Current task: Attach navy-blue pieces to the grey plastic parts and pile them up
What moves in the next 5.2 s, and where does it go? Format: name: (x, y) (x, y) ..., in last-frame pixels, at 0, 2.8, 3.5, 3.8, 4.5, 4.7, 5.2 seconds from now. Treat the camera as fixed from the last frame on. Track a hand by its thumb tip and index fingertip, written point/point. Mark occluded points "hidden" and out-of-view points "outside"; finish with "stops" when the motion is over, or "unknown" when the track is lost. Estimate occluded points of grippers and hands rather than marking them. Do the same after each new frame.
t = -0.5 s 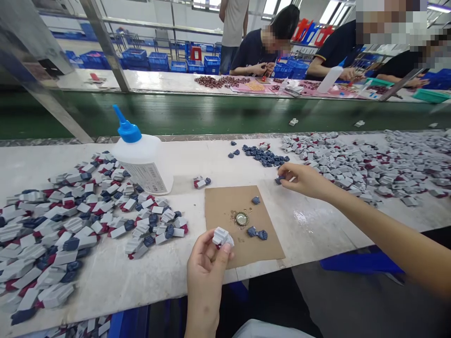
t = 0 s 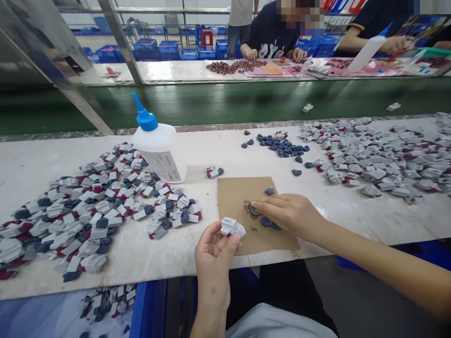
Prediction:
grey plastic part with red end: (308, 108) (274, 157) (229, 221) (230, 215) (227, 226) stops
navy-blue piece: (297, 172) (297, 172) (297, 172) (298, 170) (289, 195) (261, 205) (251, 208)
left hand: (238, 231)/(225, 222) (177, 217)/(169, 203) (229, 225)/(223, 219) (230, 223)/(220, 220) (230, 230)/(229, 220) (229, 231)/(228, 221) (231, 231)/(225, 219)
right hand: (263, 208)/(253, 207) (281, 166)/(276, 156) (291, 173)/(292, 164) (295, 174)/(291, 173) (290, 201)/(281, 195) (270, 210)/(259, 205) (257, 209)/(252, 214)

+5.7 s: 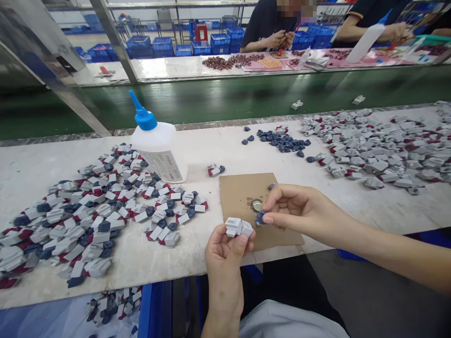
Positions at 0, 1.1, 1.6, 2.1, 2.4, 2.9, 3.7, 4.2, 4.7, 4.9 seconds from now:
navy-blue piece: (260, 218) (240, 222) hidden hidden hidden hidden hidden hidden hidden hidden
grey plastic part with red end: (297, 104) (297, 104) (268, 102) (282, 120) (287, 187) (249, 209) (244, 210) (246, 209) (241, 217) (239, 221)
navy-blue piece: hidden hidden hidden hidden hidden hidden (278, 158) (277, 158) (257, 206) (260, 201)
left hand: (247, 230)/(238, 223) (232, 230)/(222, 220) unknown
right hand: (263, 222)/(267, 213) (242, 220)/(242, 221) (263, 106)/(267, 101) (270, 164)/(258, 143) (286, 160)/(280, 142) (275, 148)/(275, 148) (281, 157)/(279, 159) (279, 160)/(277, 158) (266, 205)/(257, 208) (267, 201)/(256, 201)

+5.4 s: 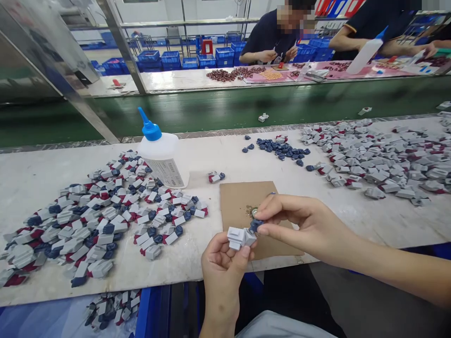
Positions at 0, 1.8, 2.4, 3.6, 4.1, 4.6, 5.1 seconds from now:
grey plastic part with red end: (264, 117) (235, 139) (221, 215) (219, 218) (219, 217) (241, 231) (245, 232)
navy-blue piece: (245, 150) hidden (245, 149) (263, 204) (257, 214) (256, 216) (256, 224)
left hand: (252, 240)/(243, 235) (209, 217)/(196, 201) (20, 276)/outside (221, 223)/(215, 217) (222, 224)/(217, 220) (248, 234)/(241, 229) (252, 237)/(243, 234)
right hand: (259, 228)/(257, 223) (234, 136)/(234, 135) (243, 151)/(243, 149) (273, 207)/(259, 207) (262, 213)/(260, 219) (258, 215)/(254, 214) (262, 228)/(258, 227)

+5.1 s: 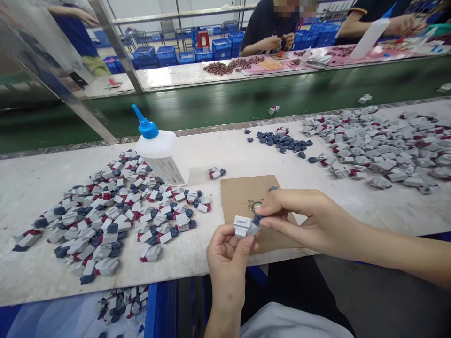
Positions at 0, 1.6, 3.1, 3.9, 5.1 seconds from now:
grey plastic part with red end: (273, 110) (266, 147) (229, 232) (229, 221) (253, 228)
navy-blue piece: hidden hidden (291, 156) (257, 207) (259, 222)
left hand: (253, 232)/(244, 228) (230, 188)/(234, 183) (231, 232)/(224, 229) (238, 226)/(229, 224) (258, 233)/(251, 233)
right hand: (263, 223)/(259, 221) (258, 171)/(258, 151) (292, 157)/(287, 158) (267, 209)/(260, 211) (260, 224)/(258, 228)

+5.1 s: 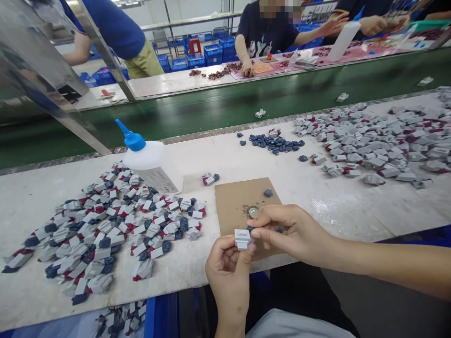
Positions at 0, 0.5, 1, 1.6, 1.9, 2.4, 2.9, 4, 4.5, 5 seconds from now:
grey plastic part with red end: (242, 238) (242, 233) (255, 236) (258, 231) (252, 226) (256, 240) (255, 241) (252, 248) hidden hidden
navy-blue piece: (251, 229) (256, 228) (264, 230) (273, 232) (266, 235) (266, 253) (266, 251) hidden hidden hidden
grey plastic part with red end: (260, 114) (260, 114) (260, 114) (260, 114) (260, 114) (260, 114) (260, 114) (260, 114) (165, 127) (193, 143)
left hand: (251, 241)/(244, 241) (254, 235)/(244, 239) (264, 242)/(253, 247) (269, 236)/(262, 232) (254, 229)/(250, 217) (238, 226)/(260, 225) (245, 241)/(254, 225) (235, 225)/(245, 234) (203, 211)/(204, 216) unknown
right hand: (252, 232)/(251, 235) (250, 166)/(232, 186) (242, 179)/(238, 223) (252, 173)/(236, 206) (247, 178)/(235, 207) (254, 196)/(237, 225) (242, 190)/(233, 208) (215, 191)/(217, 222) (169, 131)/(170, 125) (199, 151)/(195, 141)

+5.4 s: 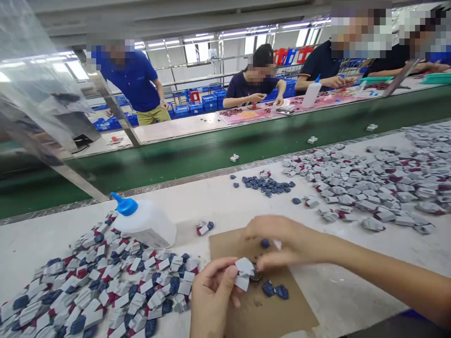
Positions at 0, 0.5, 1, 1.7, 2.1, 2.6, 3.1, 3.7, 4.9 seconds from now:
grey plastic part with red end: (244, 272) (226, 283) (211, 317) (211, 315) (218, 322) (211, 325) outside (218, 332) hidden
navy-blue piece: hidden (268, 191) (265, 228) (257, 264) (255, 270) (253, 272) (247, 304) (238, 302) (210, 274)
grey plastic part with red end: (235, 158) (235, 158) (235, 158) (235, 158) (235, 158) (235, 158) (235, 158) (235, 158) (232, 281)
left hand: (237, 262)/(237, 258) (239, 282)/(230, 282) (226, 302)/(213, 291) (219, 304)/(222, 293) (231, 313)/(223, 289) (227, 309)/(215, 292) (247, 325)/(229, 303) (236, 316)/(225, 302) (222, 299)/(208, 273)
right hand: (256, 247)/(242, 232) (269, 194)/(267, 193) (264, 233)/(257, 227) (258, 271)/(252, 262) (262, 269)/(252, 264) (255, 276)/(246, 272) (253, 309)/(246, 300) (239, 312)/(240, 317) (244, 274)/(229, 276)

